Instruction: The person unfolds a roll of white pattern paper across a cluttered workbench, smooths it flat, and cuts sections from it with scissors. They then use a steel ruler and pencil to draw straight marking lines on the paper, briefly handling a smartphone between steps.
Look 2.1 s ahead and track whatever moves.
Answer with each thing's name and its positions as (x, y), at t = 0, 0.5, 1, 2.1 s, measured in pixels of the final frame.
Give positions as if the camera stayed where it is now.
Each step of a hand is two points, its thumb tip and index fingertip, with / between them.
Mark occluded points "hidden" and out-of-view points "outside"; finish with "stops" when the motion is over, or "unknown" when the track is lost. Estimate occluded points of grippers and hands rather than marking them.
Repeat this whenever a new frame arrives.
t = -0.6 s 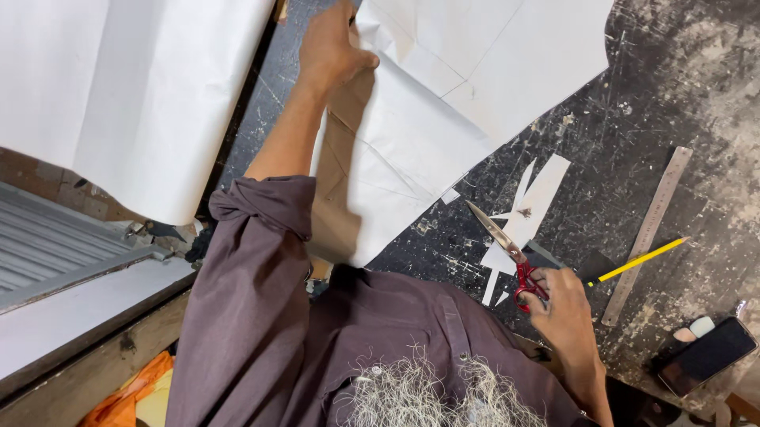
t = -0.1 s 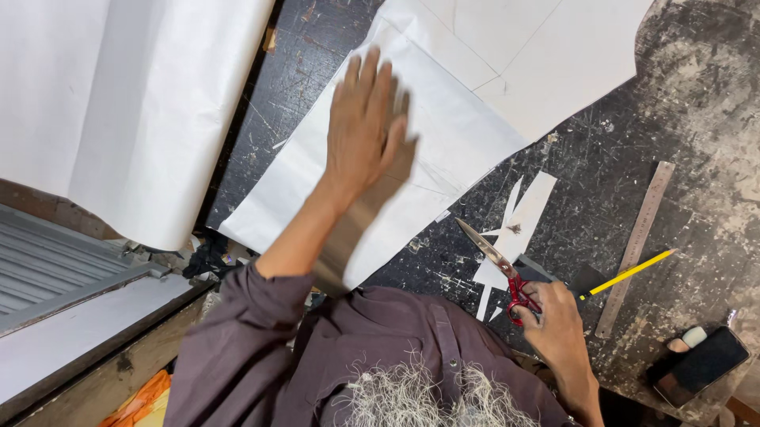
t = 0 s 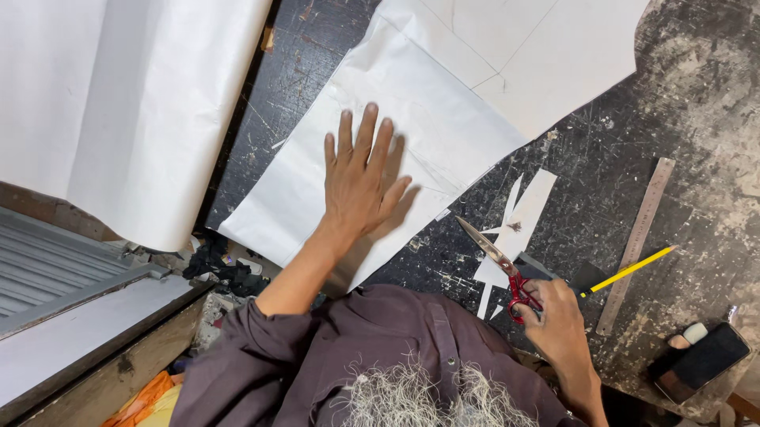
red-handled scissors: (503, 264) (508, 264) (542, 254) (510, 224)
left hand: (404, 170)/(383, 115) (377, 217)/(332, 175) (374, 230)/(341, 190) (370, 232)/(349, 193)
right hand: (517, 308)/(530, 287) (521, 305)/(533, 286) (559, 283)/(573, 291) (522, 257)/(554, 242)

